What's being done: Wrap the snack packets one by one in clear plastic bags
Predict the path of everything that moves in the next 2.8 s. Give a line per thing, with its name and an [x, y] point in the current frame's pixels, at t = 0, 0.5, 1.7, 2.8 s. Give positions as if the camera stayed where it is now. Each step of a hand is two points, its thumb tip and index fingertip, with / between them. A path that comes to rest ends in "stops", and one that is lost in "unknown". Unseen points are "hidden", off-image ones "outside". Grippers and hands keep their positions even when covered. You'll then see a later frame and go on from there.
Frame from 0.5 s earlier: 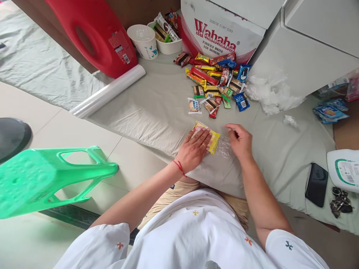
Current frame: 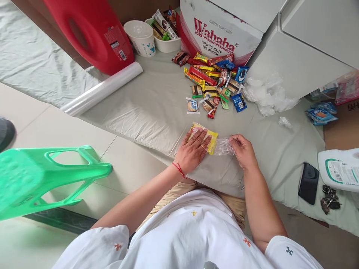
yellow snack packet: [205, 137] [197, 136] [202, 135] [196, 140]
clear plastic bag: [223, 146] [207, 138] [204, 137] [195, 140]
left hand: [206, 149]/[212, 137] [207, 148]/[212, 137] [199, 139]/[205, 126] [192, 143]/[197, 134]
right hand: [228, 138]/[228, 141] [211, 129]/[212, 136] [210, 152]/[204, 138] [199, 154]/[194, 135]

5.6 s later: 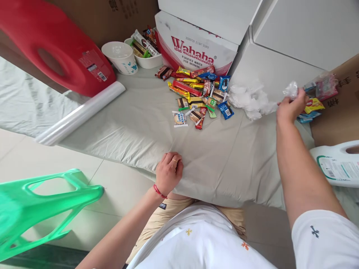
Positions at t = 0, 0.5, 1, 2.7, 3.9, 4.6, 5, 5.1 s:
yellow snack packet: [313, 105] [313, 105] [313, 105] [313, 105] [310, 100] [313, 94] stops
white paper cup: [121, 58] [121, 58] [128, 58] [193, 136] [323, 79] stops
white plastic tub: [146, 55] [146, 55] [146, 55] [146, 55] [146, 55] [144, 50] [139, 59] [140, 63]
left hand: [179, 161]/[183, 161] [136, 102]/[135, 97] [131, 64]/[128, 64] [178, 141]/[189, 140] [180, 147]/[186, 148] [151, 64]/[144, 58] [150, 72]/[148, 77] [149, 81]/[148, 84]
right hand: [283, 104]/[291, 95] [191, 140]/[184, 137] [189, 139]/[183, 138] [253, 94]/[266, 92] [313, 97]/[315, 95] [242, 155]/[241, 150] stops

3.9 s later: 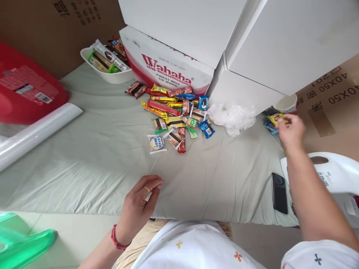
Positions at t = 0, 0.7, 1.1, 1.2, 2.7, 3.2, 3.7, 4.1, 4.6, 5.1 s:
white plastic tub: [108, 67] [107, 66] [102, 76] [102, 82] [257, 155] [269, 137] [270, 126] stops
clear plastic bag: hidden hidden hidden hidden hidden hidden hidden hidden [214, 113] [217, 144]
left hand: [156, 186]/[164, 184] [118, 81]/[109, 74] [118, 90]/[116, 95] [116, 101]/[115, 105] [199, 161]/[199, 158] [177, 153]/[181, 144] [177, 153]/[181, 144] [177, 153]/[181, 144] [178, 153]/[181, 144] [194, 164]/[196, 159]
right hand: [280, 119]/[281, 116] [225, 175]/[223, 169] [226, 175]/[224, 170] [226, 175]/[224, 170] [262, 180]/[260, 175] [267, 148]/[265, 146] [268, 136]/[266, 134] [257, 133]/[254, 129] [212, 113]/[217, 102] [221, 147]/[220, 149]

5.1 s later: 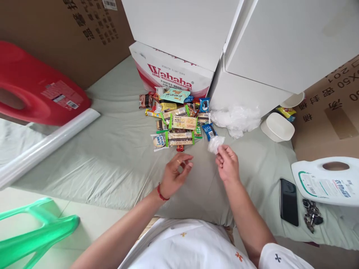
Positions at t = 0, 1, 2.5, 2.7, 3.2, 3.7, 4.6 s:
clear plastic bag: [215, 144] [198, 157] [199, 163] [202, 158] [211, 161] [216, 160] [196, 181]
left hand: [191, 164]/[193, 158] [191, 154]/[189, 158] [190, 153]/[188, 156] [196, 161]/[194, 158] [192, 160]/[190, 160] [190, 156]/[183, 155] [184, 190]/[185, 192]
right hand: [219, 147]/[219, 150] [203, 167]/[199, 167] [211, 170]/[214, 165] [197, 168]/[199, 162] [231, 166]/[234, 165] [253, 183]/[253, 183] [217, 198]/[221, 183]

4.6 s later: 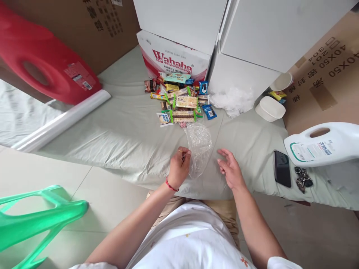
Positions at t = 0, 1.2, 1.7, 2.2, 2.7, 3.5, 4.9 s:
clear plastic bag: [198, 146] [196, 156] [195, 154] [190, 162] [191, 162] [191, 160] [189, 160]
left hand: [189, 152]/[189, 156] [180, 146]/[179, 153] [180, 150]/[179, 158] [162, 151]/[162, 159] [163, 160]/[165, 167] [163, 135]/[164, 143] [173, 145]/[175, 135]
right hand: [217, 158]/[220, 150] [231, 162]/[233, 159] [201, 134]/[200, 137] [206, 143]/[203, 139] [209, 138]/[208, 142] [214, 137]/[214, 143] [188, 108]/[190, 96]

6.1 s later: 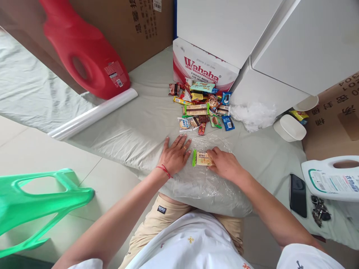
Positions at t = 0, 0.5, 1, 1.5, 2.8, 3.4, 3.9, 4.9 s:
clear plastic bag: [208, 174] [208, 174] [208, 174] [208, 174] [206, 149] [213, 149] [205, 151] [204, 157]
green-edged cracker packet: [196, 109] [194, 110] [206, 139] [208, 159] [210, 157] [211, 157] [211, 158] [206, 159]
left hand: [190, 151]/[192, 141] [190, 151]/[192, 141] [189, 151]/[191, 141] [183, 153]/[188, 143] [189, 156]/[196, 150] [207, 159]/[213, 154] [207, 158]/[212, 154] [195, 150]/[198, 137]
right hand: [209, 167]/[207, 155] [201, 119]/[199, 108] [209, 147]/[207, 133] [219, 172]/[217, 159] [225, 149]/[223, 147] [226, 132]/[224, 132] [209, 145]/[210, 147] [212, 161]/[203, 161]

